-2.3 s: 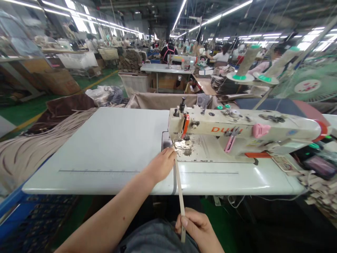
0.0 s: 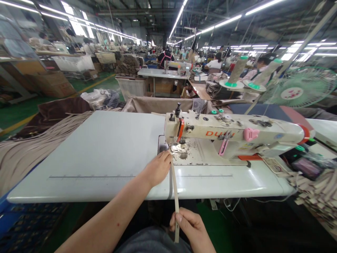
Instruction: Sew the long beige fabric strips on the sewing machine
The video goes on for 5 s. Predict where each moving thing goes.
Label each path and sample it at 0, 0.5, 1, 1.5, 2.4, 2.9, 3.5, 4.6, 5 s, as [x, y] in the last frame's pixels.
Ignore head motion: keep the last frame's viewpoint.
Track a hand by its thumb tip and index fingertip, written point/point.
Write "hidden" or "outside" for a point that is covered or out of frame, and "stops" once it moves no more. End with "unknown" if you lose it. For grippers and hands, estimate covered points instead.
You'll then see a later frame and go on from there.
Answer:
long beige fabric strip: [175, 190] [175, 188] [175, 184] [173, 186] [175, 190] [175, 189] [174, 182] [175, 190] [175, 189]
right hand: [175, 213]/[170, 227] [174, 217]/[172, 229] [174, 204]/[170, 205] [175, 204]/[169, 203] [175, 216]/[171, 233] [173, 222]/[172, 232] [173, 195]/[171, 193] [176, 207]/[172, 222] [176, 200]/[171, 216]

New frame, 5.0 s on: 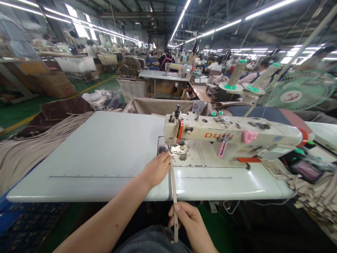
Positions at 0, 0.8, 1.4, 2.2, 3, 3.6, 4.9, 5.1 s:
right hand: [175, 201]/[170, 217] [175, 197]/[170, 211] [171, 207]/[172, 216] [175, 206]/[170, 217] [173, 209]/[168, 222] [172, 213]/[172, 223] [174, 206]/[170, 217] [174, 206]/[170, 218]

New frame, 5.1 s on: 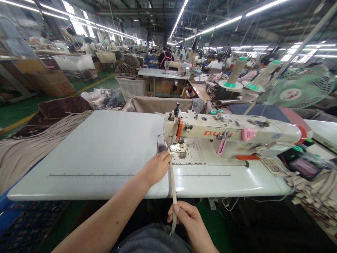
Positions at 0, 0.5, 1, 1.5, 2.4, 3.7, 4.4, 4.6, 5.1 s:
right hand: [174, 204]/[169, 215] [173, 205]/[169, 215] [172, 204]/[169, 203] [174, 204]/[169, 211] [173, 204]/[169, 215] [174, 203]/[169, 209] [174, 204]/[169, 212] [174, 204]/[169, 213] [172, 207]/[169, 218]

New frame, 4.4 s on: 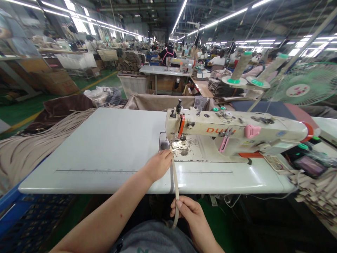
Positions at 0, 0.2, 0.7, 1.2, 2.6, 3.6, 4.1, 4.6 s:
long beige fabric strip: [176, 184] [176, 184] [176, 183] [175, 181] [176, 184] [176, 181] [175, 178] [170, 179]
right hand: [176, 199]/[171, 207] [176, 199]/[171, 208] [175, 202]/[171, 213] [173, 201]/[170, 203] [175, 199]/[171, 209] [174, 200]/[172, 203] [173, 192]/[172, 184] [167, 197]/[165, 191]

